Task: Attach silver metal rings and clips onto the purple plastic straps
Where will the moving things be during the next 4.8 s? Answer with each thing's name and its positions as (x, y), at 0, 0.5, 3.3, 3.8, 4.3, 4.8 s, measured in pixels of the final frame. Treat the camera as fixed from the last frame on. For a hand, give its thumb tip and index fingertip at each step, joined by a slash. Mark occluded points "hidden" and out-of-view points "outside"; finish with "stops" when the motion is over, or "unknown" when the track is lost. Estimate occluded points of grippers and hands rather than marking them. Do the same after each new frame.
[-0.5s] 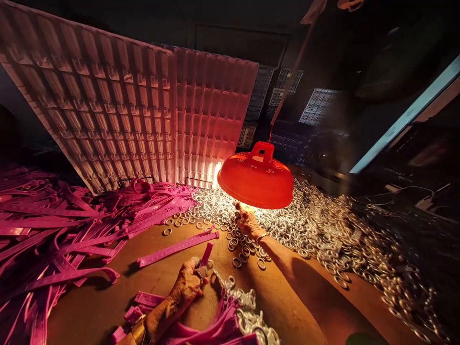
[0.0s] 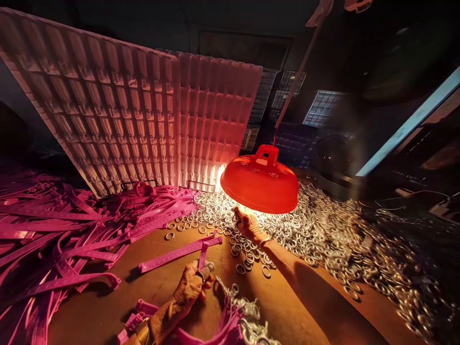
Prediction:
purple plastic strap: (203, 257) (207, 253) hidden (222, 280) (221, 288) (220, 304)
silver metal ring clip: (236, 212) (216, 246) hidden hidden (233, 277) (245, 294)
left hand: (213, 263)/(212, 269) (216, 250)/(218, 259) unknown
right hand: (240, 222)/(234, 217) (222, 259)/(213, 258) unknown

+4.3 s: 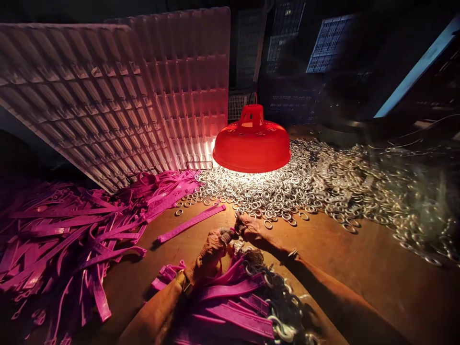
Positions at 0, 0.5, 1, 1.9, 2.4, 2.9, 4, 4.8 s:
purple plastic strap: (226, 241) (220, 249) (253, 308) outside outside outside outside outside
silver metal ring clip: (236, 233) (240, 239) hidden hidden hidden outside hidden outside
left hand: (233, 229)/(232, 242) (243, 232)/(233, 243) (261, 311)/(258, 338) outside outside outside outside outside
right hand: (239, 228)/(240, 230) (236, 249)/(235, 239) outside/(251, 309) (269, 328)/(263, 337) outside unknown

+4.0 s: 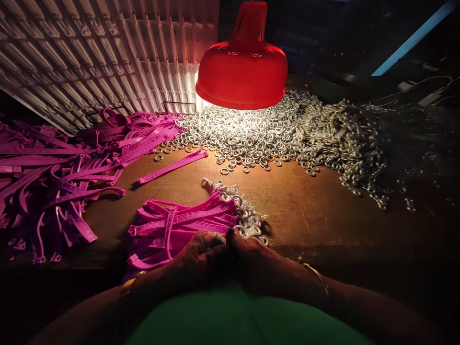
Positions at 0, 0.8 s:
right hand: (237, 266)/(228, 257) (236, 260)/(229, 247)

